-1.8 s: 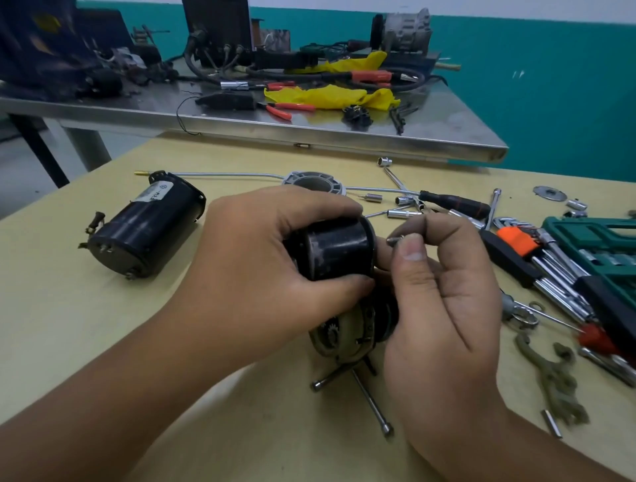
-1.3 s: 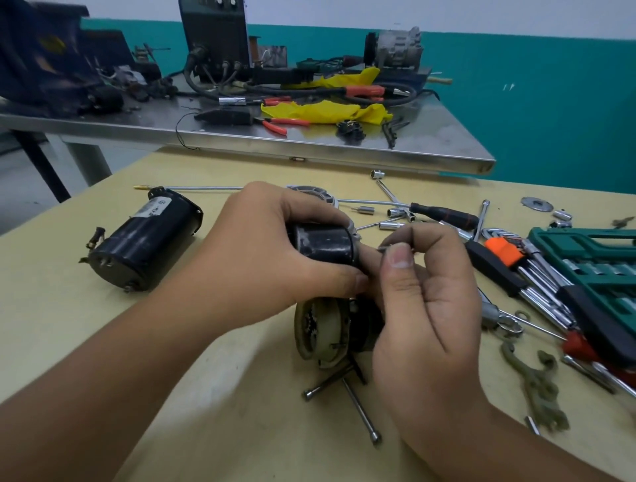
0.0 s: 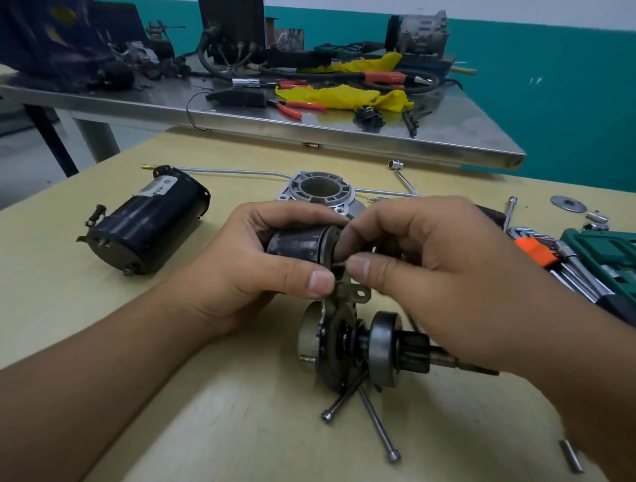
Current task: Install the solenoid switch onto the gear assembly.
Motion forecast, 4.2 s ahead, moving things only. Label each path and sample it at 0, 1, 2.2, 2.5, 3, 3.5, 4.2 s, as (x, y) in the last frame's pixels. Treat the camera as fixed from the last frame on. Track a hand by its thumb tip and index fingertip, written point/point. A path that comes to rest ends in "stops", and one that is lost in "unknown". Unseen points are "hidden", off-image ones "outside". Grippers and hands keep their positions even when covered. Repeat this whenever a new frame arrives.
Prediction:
black cylindrical solenoid switch: (300, 248) (290, 274) (298, 247) (317, 251) (324, 253) (328, 252) (334, 252)
gear assembly with plate and pinion shaft: (358, 340) (353, 351) (362, 340) (365, 341) (370, 337) (367, 348) (375, 348)
small fixing screw: (339, 264) (340, 273) (370, 275) (372, 264) (373, 253) (392, 222) (391, 217)
left hand: (340, 292)/(352, 230) (320, 233)/(336, 236) (311, 292)/(323, 232) (340, 301)/(343, 208) (343, 286)/(339, 217) (347, 288)/(342, 217) (372, 285)/(366, 231)
right hand: (342, 265)/(336, 264) (352, 276)/(342, 279) (375, 279)/(360, 275) (384, 268)/(372, 270) (383, 261)/(367, 254) (394, 230)/(387, 229) (388, 226)/(379, 230)

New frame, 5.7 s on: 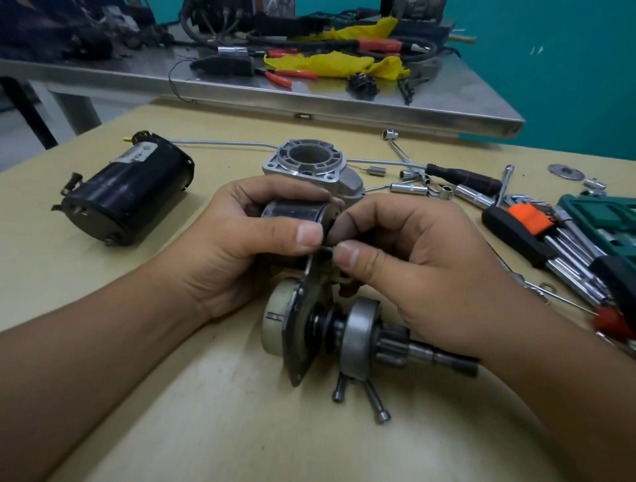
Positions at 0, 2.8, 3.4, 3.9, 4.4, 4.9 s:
black cylindrical solenoid switch: (295, 217) (291, 244) (320, 258) (319, 229) (329, 238) (311, 227)
gear assembly with plate and pinion shaft: (328, 330) (337, 346) (368, 341) (359, 351) (357, 361) (349, 353)
left hand: (328, 249)/(334, 201) (313, 198)/(315, 198) (355, 248)/(341, 214) (358, 265)/(354, 214) (365, 325)/(385, 225) (336, 294)/(362, 216)
right hand: (335, 256)/(328, 255) (340, 272)/(332, 261) (361, 266)/(347, 254) (353, 277)/(346, 260) (357, 295)/(369, 274) (347, 274)/(351, 267)

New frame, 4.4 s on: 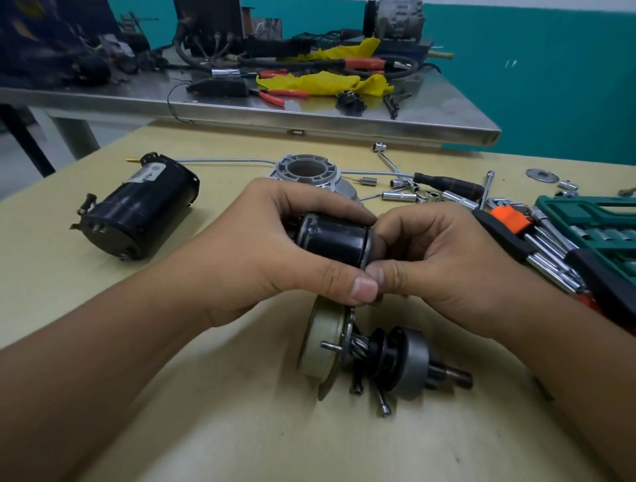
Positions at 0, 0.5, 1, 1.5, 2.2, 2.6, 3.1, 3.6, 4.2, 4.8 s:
black cylindrical solenoid switch: (333, 241) (316, 233) (296, 223) (291, 257) (279, 269) (289, 269) (295, 263) (298, 258) (305, 253) (302, 252)
gear assembly with plate and pinion shaft: (363, 348) (355, 342) (340, 319) (337, 326) (334, 330) (344, 325) (352, 318) (353, 310) (352, 307) (349, 299)
left hand: (368, 315)/(381, 228) (342, 289)/(360, 222) (323, 268)/(337, 208) (328, 228)/(345, 228) (326, 241)/(336, 238) (331, 234)/(339, 243) (331, 225)/(336, 238) (330, 210)/(338, 233) (330, 179)/(329, 237) (327, 179)/(331, 221)
right hand: (360, 289)/(369, 272) (350, 273)/(352, 267) (330, 282)/(320, 205) (328, 277)/(315, 221) (316, 265)/(324, 246) (322, 262)/(321, 263) (330, 258)/(327, 255) (329, 227)/(335, 246) (337, 242)/(339, 248) (332, 238)/(336, 246)

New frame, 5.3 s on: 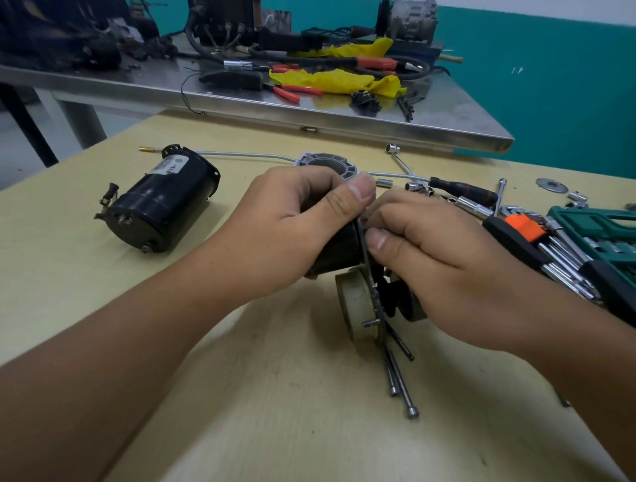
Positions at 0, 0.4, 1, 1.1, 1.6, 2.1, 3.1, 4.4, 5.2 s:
black cylindrical solenoid switch: (338, 252) (326, 225) (339, 205) (330, 187) (331, 226) (323, 237) (334, 251) (319, 260) (320, 253)
gear assembly with plate and pinion shaft: (378, 300) (380, 266) (428, 185) (440, 184) (433, 213) (408, 231) (426, 228) (411, 228) (393, 232)
small fixing screw: hidden hidden hidden hidden (361, 211) (342, 227) (358, 232) hidden hidden
left hand: (371, 174)/(358, 221) (349, 150)/(354, 189) (342, 163)/(346, 157) (366, 210)/(352, 151) (380, 232)/(370, 200) (366, 242)/(349, 219) (364, 279)/(361, 185) (326, 181)/(345, 195) (320, 170)/(313, 203)
right hand: (366, 232)/(364, 261) (395, 169)/(393, 186) (374, 227)/(416, 154) (389, 227)/(423, 148) (381, 253)/(426, 153) (361, 264)/(403, 174) (385, 280)/(406, 177) (359, 300)/(394, 180) (454, 179)/(509, 115)

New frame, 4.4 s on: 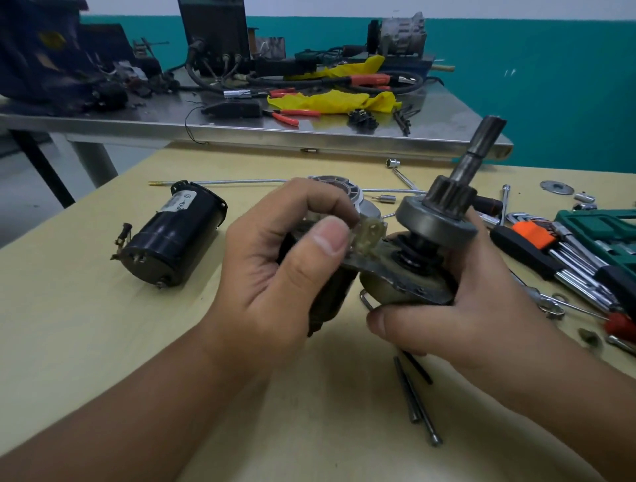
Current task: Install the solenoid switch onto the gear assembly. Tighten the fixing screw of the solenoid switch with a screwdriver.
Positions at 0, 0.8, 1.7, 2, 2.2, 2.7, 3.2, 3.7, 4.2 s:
black cylindrical solenoid switch: (330, 293) (330, 284) (328, 287) (301, 279) (301, 283) (296, 256) (302, 261) (301, 261) (318, 271)
gear assembly with plate and pinion shaft: (417, 256) (400, 258) (379, 294) (379, 306) (382, 313) (360, 267) (355, 262) (366, 239) (372, 251)
left hand: (331, 218)/(350, 227) (324, 204)/(320, 235) (324, 210)/(326, 241) (305, 202)/(302, 236) (313, 206)/(309, 239) (293, 187)/(288, 218) (284, 181)/(282, 214) (290, 182)/(287, 216) (317, 211)/(301, 230)
right hand: (372, 329)/(397, 210) (455, 208)/(504, 145) (356, 237)/(346, 239) (327, 236)/(333, 240) (334, 248)/(328, 248) (311, 213)/(307, 217) (301, 199)/(312, 209) (369, 133)/(382, 151) (568, 313)/(573, 302)

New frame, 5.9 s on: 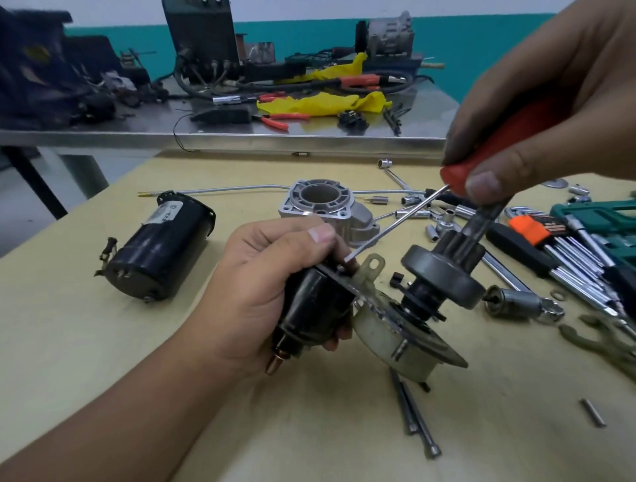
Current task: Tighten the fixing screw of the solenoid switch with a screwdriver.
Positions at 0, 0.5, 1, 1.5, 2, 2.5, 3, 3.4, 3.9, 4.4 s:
black cylindrical solenoid switch: hidden hidden (317, 311) (313, 304) (307, 297) (310, 300) (308, 297) (308, 297) (305, 294) (294, 295)
gear assembly with plate and pinion shaft: hidden hidden (414, 316) (400, 303) (389, 292) (391, 295) (389, 291) (386, 292) (380, 292) (370, 293)
small fixing screw: hidden hidden (345, 276) (338, 271) (334, 259) (336, 265) (336, 261) (333, 262) (330, 260) (321, 262)
red-handled screwdriver: hidden hidden (422, 173) (416, 170) (407, 165) (391, 165) (397, 168) (394, 171) (397, 176) (404, 188)

